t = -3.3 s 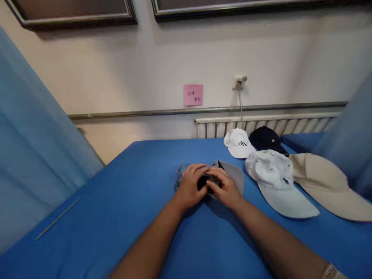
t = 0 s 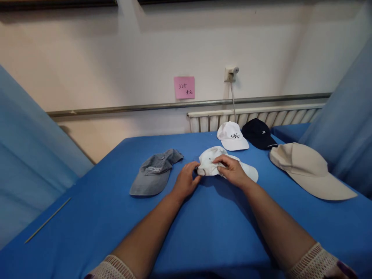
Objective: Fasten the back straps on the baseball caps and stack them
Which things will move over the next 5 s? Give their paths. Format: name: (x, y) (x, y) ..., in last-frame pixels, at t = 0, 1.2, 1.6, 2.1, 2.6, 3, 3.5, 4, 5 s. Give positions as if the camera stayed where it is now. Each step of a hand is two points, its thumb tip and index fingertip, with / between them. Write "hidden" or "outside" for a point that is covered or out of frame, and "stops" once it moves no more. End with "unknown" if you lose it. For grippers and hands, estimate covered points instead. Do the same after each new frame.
pale blue baseball cap: (221, 162) (227, 167) (226, 167) (227, 167) (228, 168) (228, 169) (228, 170) (220, 173) (215, 162)
left hand: (200, 177)/(202, 165) (200, 174)/(198, 169) (204, 176)/(201, 174) (200, 172)/(198, 163) (205, 176)/(202, 164) (203, 174)/(200, 172) (206, 175)/(203, 173) (190, 170)/(190, 178) (179, 161)/(179, 162)
right hand: (220, 168)/(213, 163) (205, 176)/(204, 170) (204, 179)/(203, 172) (202, 179)/(201, 169) (203, 177)/(203, 175) (202, 180)/(199, 172) (204, 178)/(204, 173) (225, 155)/(225, 153) (227, 156)/(229, 158)

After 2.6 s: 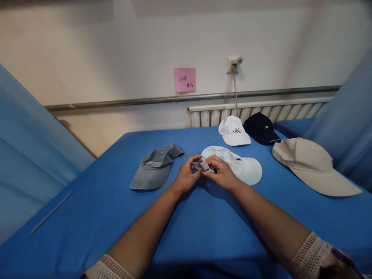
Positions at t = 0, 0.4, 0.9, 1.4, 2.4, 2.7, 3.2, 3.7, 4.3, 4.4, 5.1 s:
pale blue baseball cap: (230, 163) (230, 164) (229, 164) (221, 168) (216, 157) (216, 150) (174, 127) (165, 142) (154, 161) stops
white CK baseball cap: (234, 130) (234, 130) (234, 130) (234, 130) (234, 130) (234, 130) (234, 130) (234, 130) (234, 130) (234, 130) (215, 136)
left hand: (206, 171)/(202, 158) (204, 169)/(200, 167) (206, 170)/(203, 168) (190, 165)/(190, 172) (179, 156)/(179, 157) (203, 166)/(207, 170) (163, 145)/(161, 137) unknown
right hand: (203, 172)/(203, 170) (203, 175)/(200, 166) (205, 172)/(205, 168) (227, 149)/(226, 147) (229, 151)/(231, 153) (226, 149)/(227, 149) (211, 163)/(214, 160) (210, 169)/(211, 165) (222, 156)/(225, 152) (229, 151)/(233, 146) (242, 146)/(242, 144)

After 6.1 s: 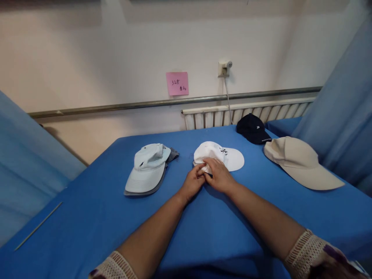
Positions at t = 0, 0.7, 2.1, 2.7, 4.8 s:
white CK baseball cap: (216, 156) (216, 157) (220, 156) (213, 164) (150, 160)
left hand: (209, 180)/(209, 164) (199, 167)/(199, 172) (195, 171)/(196, 169) (194, 166)/(193, 162) (133, 175)/(128, 175)
right hand: (208, 174)/(202, 162) (202, 176)/(198, 167) (205, 175)/(204, 169) (235, 154)/(236, 156) (226, 167)/(226, 164)

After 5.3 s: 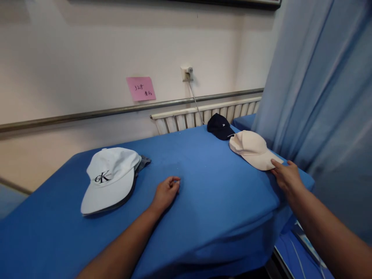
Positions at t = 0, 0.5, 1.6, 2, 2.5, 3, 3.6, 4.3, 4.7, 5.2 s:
beige baseball cap: (253, 149) (185, 161) (190, 164) (189, 165) (188, 165) (190, 163) (187, 167) (179, 166) (181, 144) (154, 147)
left hand: (180, 182)/(181, 181) (157, 170)/(166, 172) (172, 184)/(173, 180) (173, 185)/(169, 187) (163, 179)/(162, 182) (168, 179)/(169, 175) (156, 184)/(163, 184) (151, 176)/(153, 169) (159, 175)/(159, 172) (136, 170)/(135, 165)
right hand: (272, 161)/(285, 157) (212, 162)/(213, 158) (176, 184)/(169, 173) (173, 187)/(164, 181) (174, 186)/(167, 178) (173, 182)/(169, 175) (170, 191)/(165, 181) (201, 156)/(197, 159) (198, 154)/(197, 149) (175, 176)/(173, 177)

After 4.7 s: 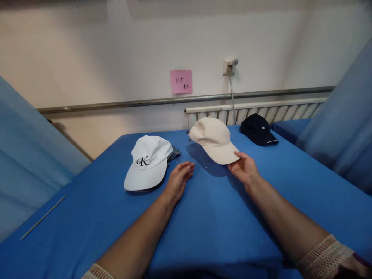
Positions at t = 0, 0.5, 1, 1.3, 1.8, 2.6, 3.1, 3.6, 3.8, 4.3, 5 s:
beige baseball cap: (213, 139) (189, 137) (147, 141) (148, 155) stops
dark navy baseball cap: (257, 129) (257, 129) (257, 129) (257, 129) (257, 129) (237, 131) (215, 157) (217, 156) (218, 155) (220, 155) (221, 155)
left hand: (191, 166)/(190, 163) (173, 157)/(172, 152) (122, 166)/(119, 162) (123, 175)/(121, 173) (198, 172)/(196, 171) (210, 165)/(208, 163) (201, 161)/(200, 160) unknown
right hand: (233, 153)/(232, 148) (208, 172)/(205, 172) (206, 177)/(204, 176) (205, 176)/(204, 175) (234, 155)/(237, 149) (258, 144)/(261, 142) (236, 155)/(235, 150) (210, 172)/(206, 166) (210, 173)/(207, 165) (211, 171)/(206, 166) (213, 168)/(208, 161)

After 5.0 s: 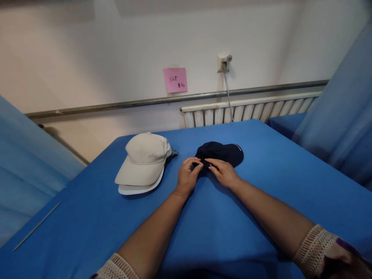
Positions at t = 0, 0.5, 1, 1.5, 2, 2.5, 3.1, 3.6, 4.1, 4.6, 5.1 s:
dark navy baseball cap: (218, 153) (217, 152) (219, 153) (218, 154) (214, 161) (211, 163) (212, 139) (200, 147) (141, 136) (142, 148) (142, 152)
left hand: (202, 165)/(202, 164) (199, 164)/(199, 167) (204, 169)/(201, 167) (199, 167)/(197, 165) (179, 161)/(179, 160) (191, 165)/(191, 163) (193, 161)/(195, 161) (202, 165)/(199, 163) (127, 159)/(127, 155) (120, 171)/(121, 165) (109, 186)/(108, 185)
right hand: (210, 167)/(204, 160) (214, 162)/(208, 155) (208, 173)/(202, 165) (206, 172)/(205, 169) (224, 155)/(223, 150) (238, 149)/(237, 153) (229, 152)/(231, 151) (215, 164)/(213, 165) (213, 165)/(214, 166) stops

